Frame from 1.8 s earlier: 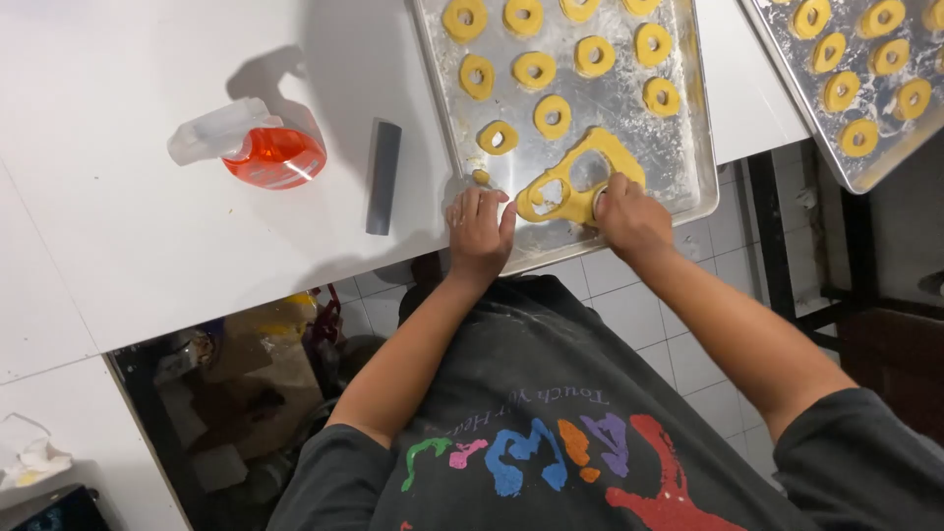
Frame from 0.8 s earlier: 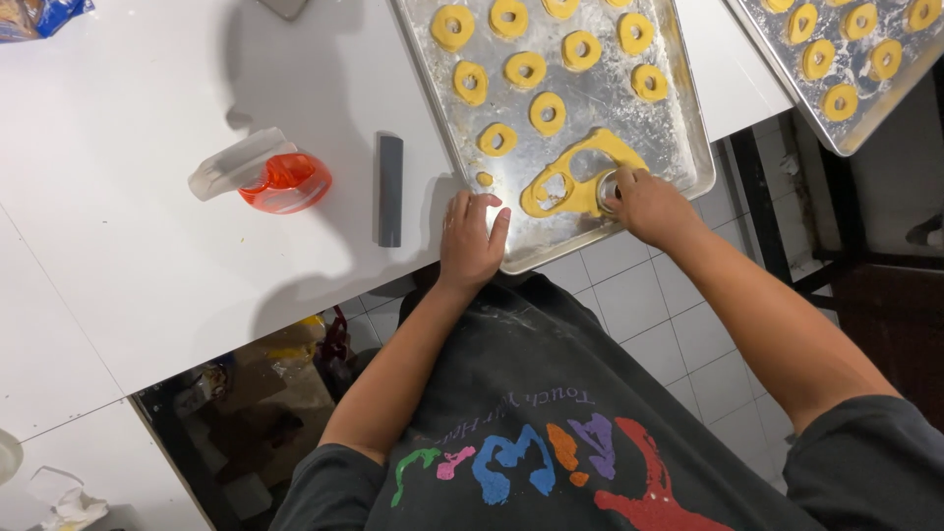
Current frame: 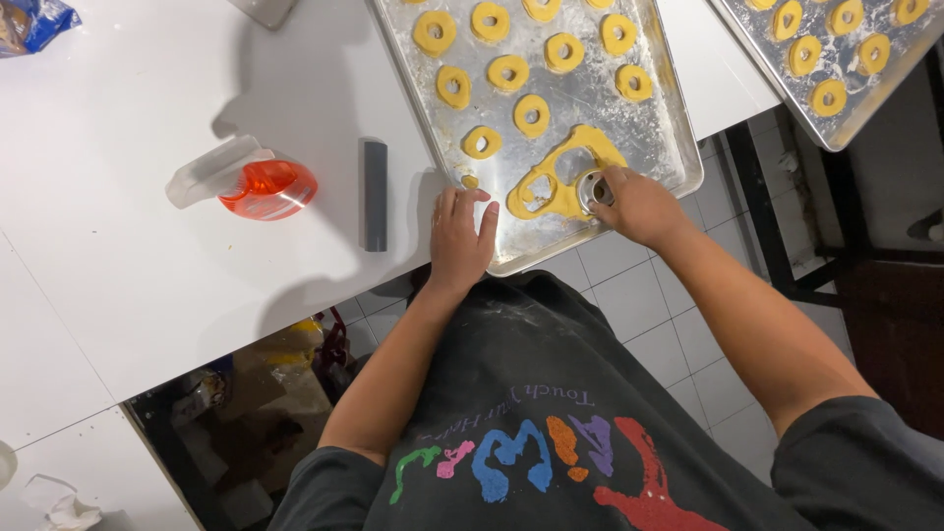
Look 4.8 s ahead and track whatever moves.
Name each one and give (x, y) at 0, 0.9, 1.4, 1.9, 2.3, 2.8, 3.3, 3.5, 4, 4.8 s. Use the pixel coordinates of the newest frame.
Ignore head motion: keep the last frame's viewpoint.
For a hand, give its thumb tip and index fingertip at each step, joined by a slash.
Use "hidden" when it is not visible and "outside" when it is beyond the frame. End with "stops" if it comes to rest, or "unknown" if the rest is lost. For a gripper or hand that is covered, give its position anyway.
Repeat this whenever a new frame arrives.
round metal donut cutter: (594, 192) (667, 181) (712, 150) (730, 78) (722, 78) stops
large piece of yellow dough: (562, 177) (562, 177) (562, 177) (562, 177) (562, 177) (562, 177) (562, 177) (562, 177) (578, 179) (578, 187)
yellow dough ring: hidden (690, 182) (706, 164) (678, 182) (657, 193) (647, 175) (614, 86) (596, 92) stops
left hand: (495, 206)/(486, 202) (631, 165)/(644, 164) (639, 140)/(677, 133) (650, 162)/(665, 150) (631, 167)/(634, 153) (587, 169)/(599, 147) (574, 151)/(581, 138) (580, 142)/(583, 133) (558, 180)/(540, 170) (547, 200)/(551, 195)
right hand: (591, 207)/(605, 182) (705, 168)/(682, 156) (738, 153)/(755, 123) (737, 75)/(779, 40) (641, 200)/(638, 194) (653, 155)/(651, 159) (604, 101)/(604, 74) (595, 95)/(596, 78) (606, 166)/(613, 138) (629, 180)/(618, 161)

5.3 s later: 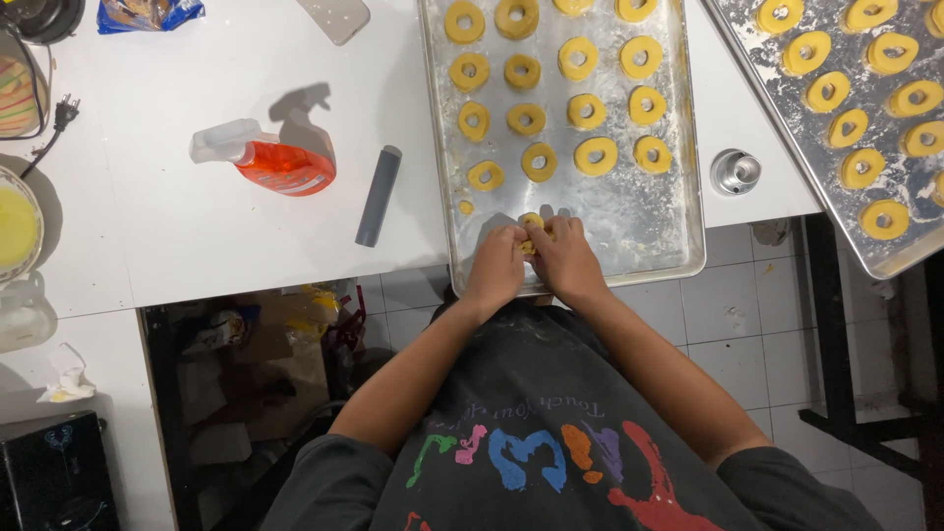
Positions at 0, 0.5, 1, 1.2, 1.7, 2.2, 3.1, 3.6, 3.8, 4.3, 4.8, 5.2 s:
large piece of yellow dough: (531, 233) (529, 262) (596, 275) (610, 257) (581, 274) (575, 273) (597, 258) (632, 293) (558, 238) (652, 260) (587, 253) (568, 255)
left hand: (517, 248)/(525, 235) (528, 222)/(556, 239) (521, 212)/(588, 224) (538, 222)/(595, 246) (518, 199)/(568, 183) (555, 202)/(619, 204) (553, 179)/(639, 204) (580, 209)/(652, 222) (536, 188)/(587, 209) (521, 195)/(587, 168) (571, 301)/(568, 244) (555, 290)/(529, 284)
right hand: (530, 258)/(528, 227) (515, 281)/(530, 255) (559, 251)/(563, 249) (579, 229)/(578, 244) (554, 251)/(551, 220) (538, 285)/(583, 196) (560, 305)/(584, 222) (610, 271)/(608, 268) (673, 315)/(629, 197) (664, 247)/(648, 226) (676, 229)/(667, 257) (562, 232)/(584, 235)

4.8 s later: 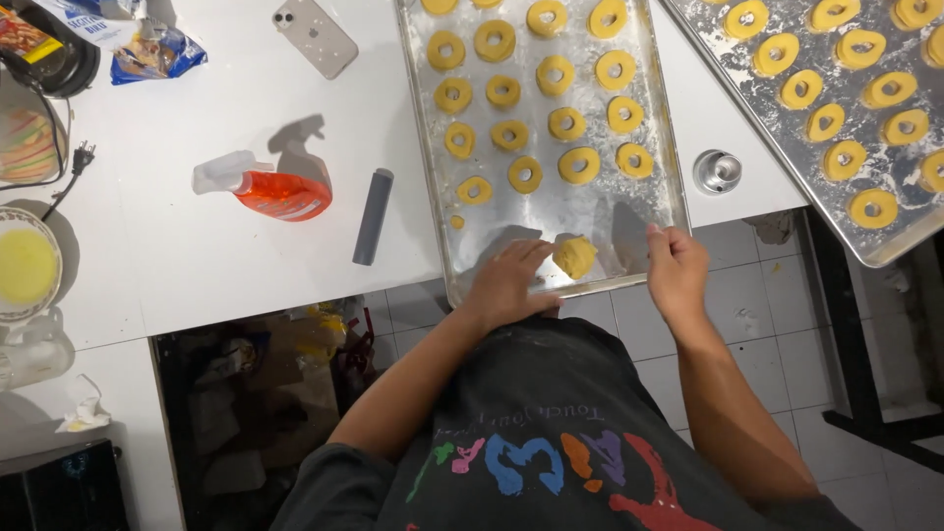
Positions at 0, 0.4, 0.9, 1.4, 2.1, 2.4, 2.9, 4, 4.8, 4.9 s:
gray pipe rolling pin: (373, 218) (373, 218) (371, 204) (549, 254) (585, 224) (590, 202) (577, 230) (583, 220) (575, 235) (573, 242)
large piece of yellow dough: (574, 257) (559, 261) (568, 247) (568, 247) (578, 240) (575, 229) (578, 223) (570, 240) (576, 234) (576, 235)
left hand: (561, 305)/(555, 250) (547, 295)/(521, 290) (422, 223)/(371, 205) (523, 266)/(537, 240) (590, 198)/(588, 151) (595, 167)/(597, 123) (572, 244)/(569, 193) (580, 200)/(559, 196) (577, 216)/(573, 173) (578, 229)/(568, 184)
right hand: (658, 229)/(652, 257) (552, 238)/(573, 240) (672, 198)/(646, 192) (643, 224)/(626, 206) (611, 193)/(633, 154) (618, 160)/(648, 124) (575, 244)/(621, 211) (626, 204)/(621, 214) (580, 214)/(615, 173) (573, 228)/(612, 185)

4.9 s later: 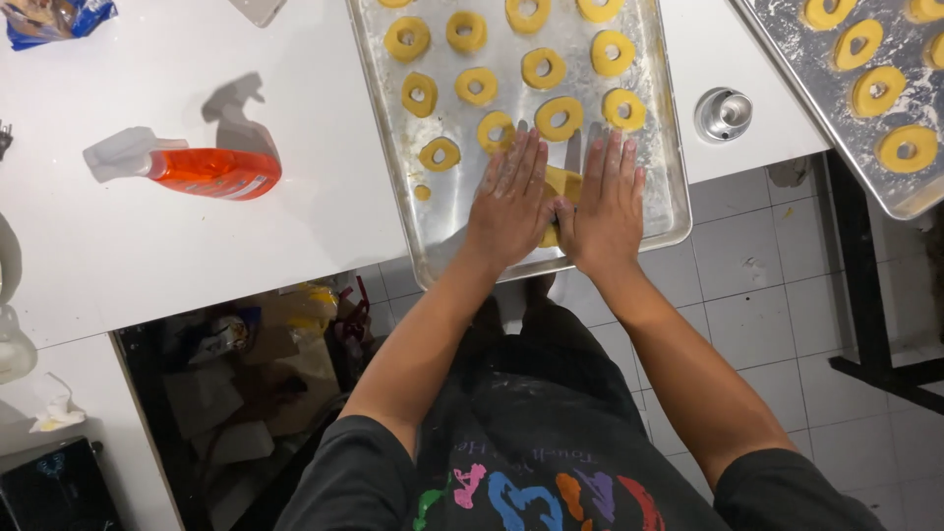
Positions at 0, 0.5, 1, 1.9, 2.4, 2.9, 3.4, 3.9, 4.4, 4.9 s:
gray pipe rolling pin: (556, 212) (542, 246) (605, 208) (594, 183) (538, 231) (529, 229) (467, 244) (471, 251) (431, 244) (456, 247)
large piece of yellow dough: (558, 205) (545, 226) (543, 225) (530, 211) (516, 221) (502, 234) stops
left hand: (560, 198)/(546, 145) (533, 279)/(532, 214) (560, 266)/(508, 248) (495, 221)/(493, 202) (514, 271)/(453, 295) (588, 256)/(532, 268) (595, 256)/(552, 267) (559, 277)/(509, 318) (542, 262)/(512, 261) (515, 283)/(487, 288)
right hand: (555, 197)/(598, 144) (533, 273)/(567, 210) (579, 227)/(615, 205) (569, 222)/(588, 216) (542, 238)/(533, 192) (513, 240)/(474, 222) (408, 274)/(362, 255) (360, 238)/(325, 205) (412, 277)/(366, 261) (475, 260)/(428, 232)

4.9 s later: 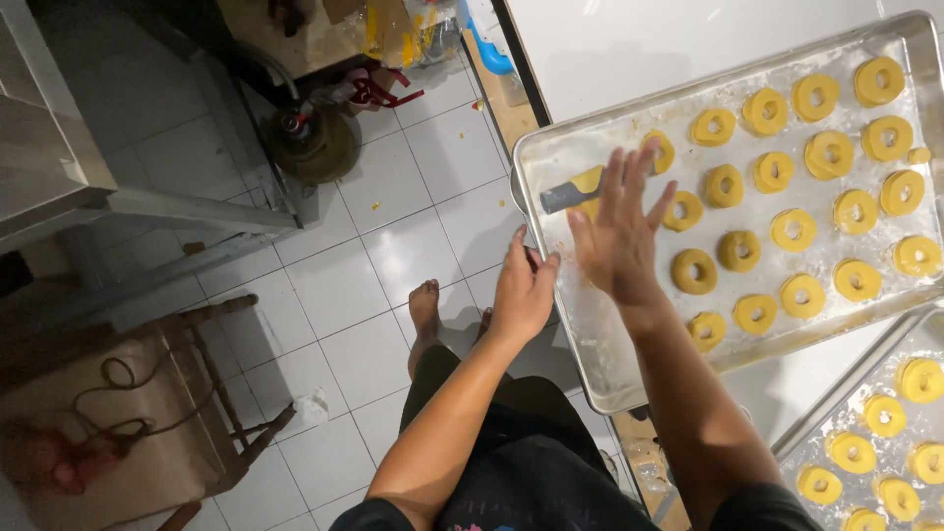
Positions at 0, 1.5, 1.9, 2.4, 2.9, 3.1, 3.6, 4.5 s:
round metal donut cutter: (741, 424) (741, 424) (741, 424) (741, 424) (740, 409) (742, 412) (706, 286) (597, 186)
gray pipe rolling pin: (593, 186) (603, 214) (593, 235) (606, 230) (490, 87) (536, 117) (549, 104) (527, 122)
small yellow dough scrap: hidden hidden hidden (656, 302) (622, 350) stops
left hand: (553, 258)/(525, 230) (557, 203)/(572, 199) (577, 239)/(577, 195) (582, 224)/(565, 204) (537, 105)/(498, 60) (567, 129)/(544, 117) (565, 123)/(551, 95) (537, 127)/(531, 117)
right hand: (572, 210)/(617, 150) (608, 161)/(644, 114) (581, 248)/(630, 204) (656, 300)/(666, 297) (733, 403)/(738, 417) (727, 407)/(766, 415) (691, 292)/(725, 278) (575, 189)/(592, 187)

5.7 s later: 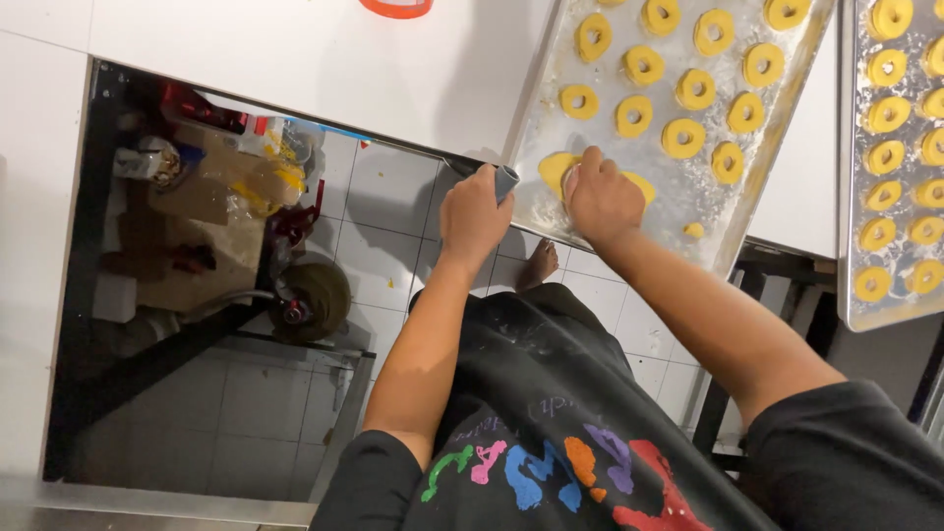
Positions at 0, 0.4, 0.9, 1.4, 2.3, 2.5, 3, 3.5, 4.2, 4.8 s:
round metal donut cutter: (572, 183) (572, 180) (736, 201) (810, 186) stops
gray pipe rolling pin: (499, 189) (498, 188) (521, 189) (574, 165) (587, 155) (537, 175) (497, 199) (563, 217) (575, 139) (574, 130)
large piece of yellow dough: (594, 181) (594, 181) (594, 181) (594, 181) (673, 184) (693, 203) stops
yellow dough ring: hidden hidden (591, 180) (591, 180) (591, 180) (582, 181) (593, 185) (620, 206) (581, 148) (580, 144)
left hand: (505, 193)/(494, 188) (508, 188)/(492, 187) (531, 195)/(515, 180) (569, 175)/(569, 162) (588, 172)/(578, 161) (543, 189)/(533, 172) (518, 209)/(496, 186) (613, 216)/(601, 195) (573, 150)/(564, 146) (581, 148)/(567, 139)
right hand: (577, 172)/(590, 176) (574, 169)/(587, 174) (753, 182)/(757, 183) (746, 164)/(756, 156) (631, 197)/(649, 165) (592, 176)/(593, 149) (601, 180)/(601, 176) (643, 189)/(627, 176) (569, 158)/(580, 137) (576, 154)/(583, 132)

